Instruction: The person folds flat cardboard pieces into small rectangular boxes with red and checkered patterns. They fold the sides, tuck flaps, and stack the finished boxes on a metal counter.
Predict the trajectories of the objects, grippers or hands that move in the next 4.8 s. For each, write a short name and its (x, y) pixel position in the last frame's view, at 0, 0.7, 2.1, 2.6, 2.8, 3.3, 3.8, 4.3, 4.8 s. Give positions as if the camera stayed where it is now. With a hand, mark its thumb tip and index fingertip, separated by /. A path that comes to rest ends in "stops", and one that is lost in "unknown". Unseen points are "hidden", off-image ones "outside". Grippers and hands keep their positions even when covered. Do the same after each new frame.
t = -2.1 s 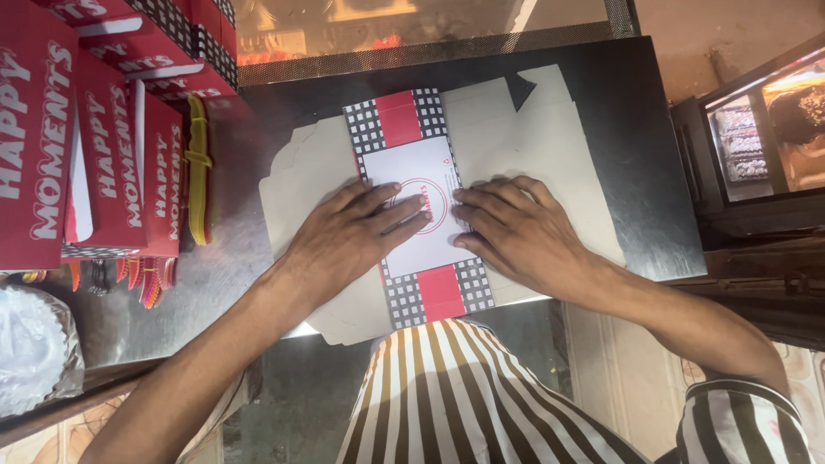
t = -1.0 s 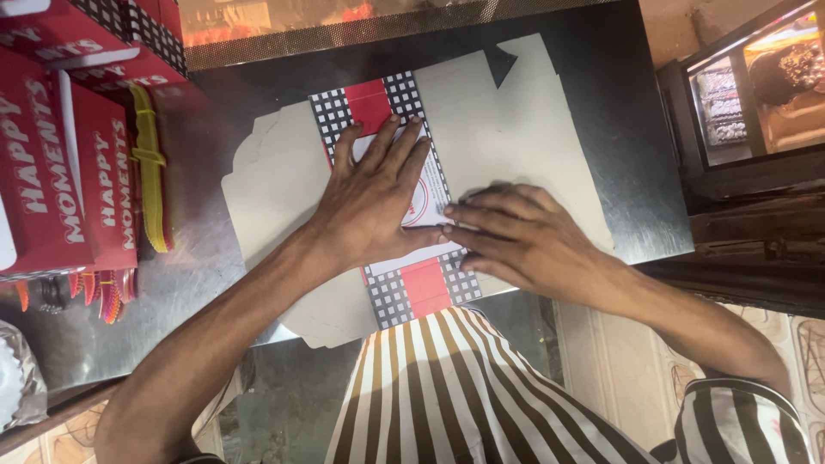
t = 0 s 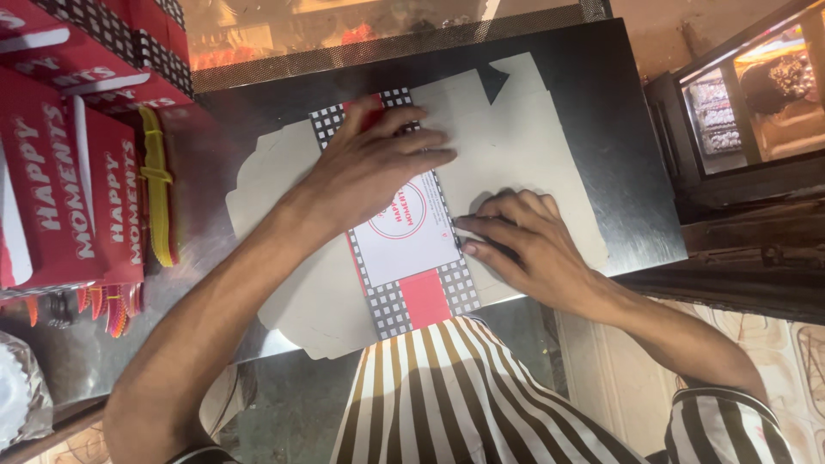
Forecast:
red and checkered cardboard box blank: (394, 211) (426, 172) (428, 165) stops
left hand: (412, 180)/(443, 153) (262, 100)/(307, 61) (400, 239)/(408, 209) (400, 241)/(410, 207) (400, 243)/(418, 207) (395, 243)/(413, 209) (393, 239)/(409, 207) (449, 197)/(416, 127) (406, 151)/(352, 80)
right hand: (470, 257)/(462, 223) (527, 215)/(509, 189) (509, 248)/(499, 220) (428, 301)/(396, 262) (431, 297)/(399, 260) (487, 285)/(468, 242) (539, 257)/(532, 212) (540, 242)/(537, 206) (539, 201)/(544, 170)

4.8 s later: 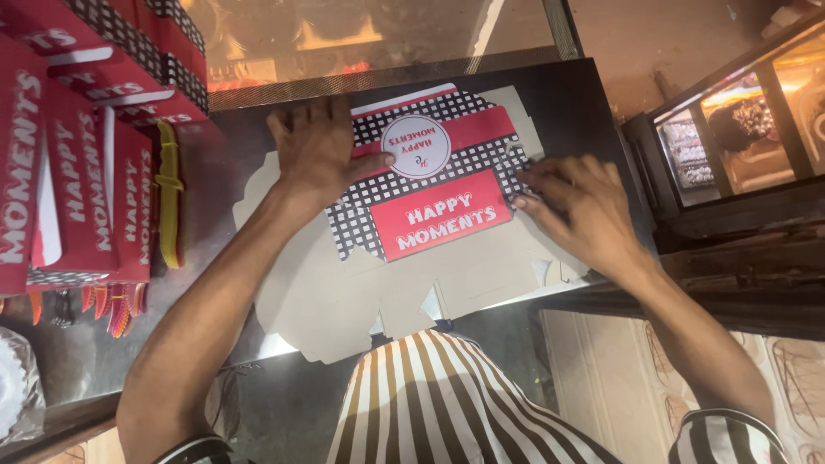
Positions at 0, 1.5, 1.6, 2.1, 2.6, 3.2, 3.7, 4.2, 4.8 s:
red and checkered cardboard box blank: (419, 174) (416, 204) (417, 206) (415, 214) (420, 203) (428, 201) (430, 201) (424, 201) (432, 196)
left hand: (395, 166)/(345, 101) (414, 239)/(423, 202) (423, 278)/(441, 254) (420, 298)/(443, 277) (417, 317)/(439, 270) (386, 266)/(399, 243) (390, 264)/(387, 231) (415, 256)/(420, 240) (422, 259)/(428, 246)
right hand: (519, 210)/(523, 182) (480, 204)/(486, 142) (477, 206)/(486, 142) (475, 211)/(488, 142) (492, 259)/(490, 222) (491, 250)/(486, 229) (490, 257)/(495, 227) (497, 258)/(497, 244) (470, 258)/(461, 243)

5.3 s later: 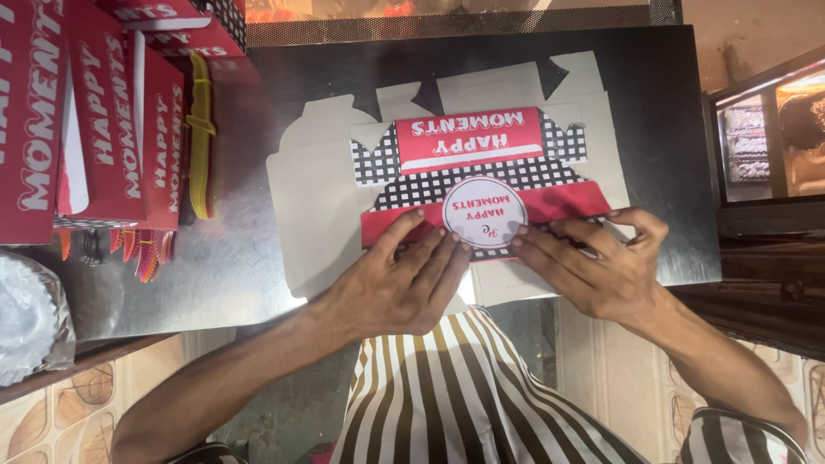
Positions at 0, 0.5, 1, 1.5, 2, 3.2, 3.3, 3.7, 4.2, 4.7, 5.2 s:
red and checkered cardboard box blank: (477, 183) (460, 179) (482, 176) (483, 182) (485, 188) (455, 213) (450, 214) (425, 187) (479, 172) (464, 177) (457, 177)
left hand: (449, 271)/(455, 246) (424, 267)/(438, 243) (461, 261)/(463, 239) (461, 257)/(439, 243) (479, 261)/(408, 268) (410, 205)/(385, 149) (415, 203)/(396, 142) (449, 209)/(434, 123) (588, 281)/(580, 197) (530, 250)/(539, 220) (509, 242)/(521, 224)
right hand: (529, 256)/(520, 242) (579, 250)/(576, 237) (497, 250)/(490, 236) (516, 252)/(509, 240) (518, 255)/(560, 249) (573, 204)/(567, 193) (563, 196)/(555, 182) (525, 248)/(532, 188) (562, 270)/(650, 198) (599, 229)/(601, 205) (563, 282)/(577, 229)

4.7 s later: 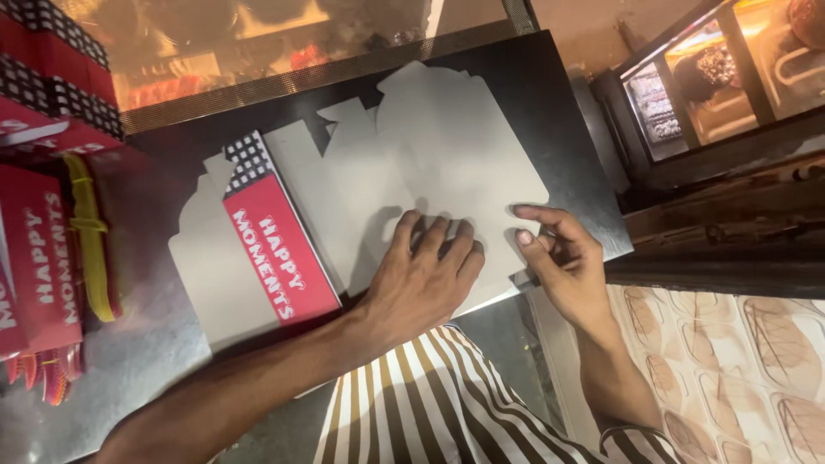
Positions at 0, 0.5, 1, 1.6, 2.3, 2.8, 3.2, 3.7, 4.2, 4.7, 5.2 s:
red and checkered cardboard box blank: (387, 213) (380, 214) (377, 224) (378, 213) (374, 214) (373, 211) (373, 210) (371, 211) (370, 212) (382, 208) (381, 201)
left hand: (464, 273)/(466, 243) (443, 268)/(451, 248) (462, 268)/(441, 255) (464, 256)/(444, 247) (458, 253)/(435, 242) (456, 253)/(431, 242) (457, 252)/(434, 238) (440, 259)/(429, 245) (433, 265)/(429, 238) (401, 299)/(397, 265) (396, 260)/(380, 271)
right hand: (524, 239)/(522, 214) (501, 297)/(503, 244) (498, 282)/(508, 232) (500, 243)/(508, 185) (472, 257)/(494, 168) (510, 237)/(533, 152) (485, 254)/(493, 208) (485, 247)/(491, 223) (490, 238)/(487, 226) (518, 231)/(514, 218) (510, 232)/(508, 219)

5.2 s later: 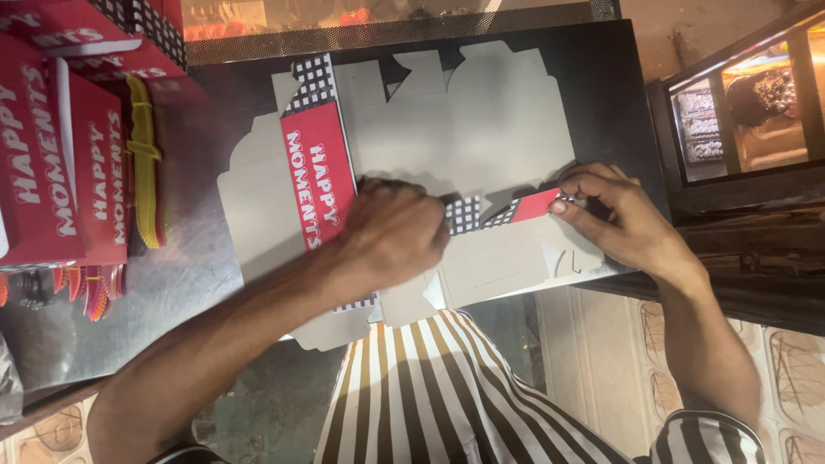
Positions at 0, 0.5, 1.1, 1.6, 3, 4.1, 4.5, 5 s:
red and checkered cardboard box blank: (428, 168) (435, 163) (429, 168) (430, 158) (409, 163) (408, 152) (411, 156) (414, 157)
left hand: (437, 227)/(418, 237) (449, 239)/(425, 216) (443, 243)/(425, 211) (430, 251)/(401, 214) (386, 269)/(368, 253) (384, 249)/(367, 225) (390, 261)/(368, 211) (339, 304)/(338, 278)
right hand: (555, 214)/(554, 201) (507, 234)/(545, 156) (466, 247)/(487, 140) (476, 245)/(484, 210) (453, 257)/(455, 224) (443, 239)/(446, 141) (455, 233)/(460, 207) (487, 225)/(492, 212)

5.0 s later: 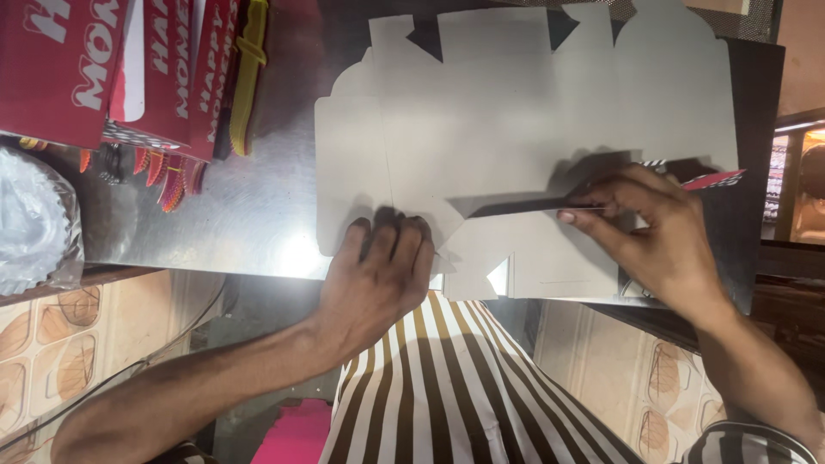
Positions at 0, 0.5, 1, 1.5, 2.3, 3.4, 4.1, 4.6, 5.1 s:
red and checkered cardboard box blank: (522, 131) (537, 119) (527, 125) (533, 128) (673, 65) (518, 50) (468, 201) (464, 180) (510, 167)
left hand: (400, 261)/(409, 234) (408, 248)/(415, 228) (428, 235)/(403, 213) (428, 232)/(402, 222) (542, 89)/(532, 30) (540, 42)/(569, 10) (647, 93)/(713, 55) (657, 112)/(733, 77) (568, 318)/(577, 220)
right hand: (574, 221)/(583, 209) (466, 257)/(471, 208) (460, 235)/(471, 207) (463, 231)/(481, 169) (525, 271)/(553, 232) (491, 307)/(488, 248) (540, 305)/(549, 287) (545, 280)/(580, 297) (564, 278)/(581, 263)

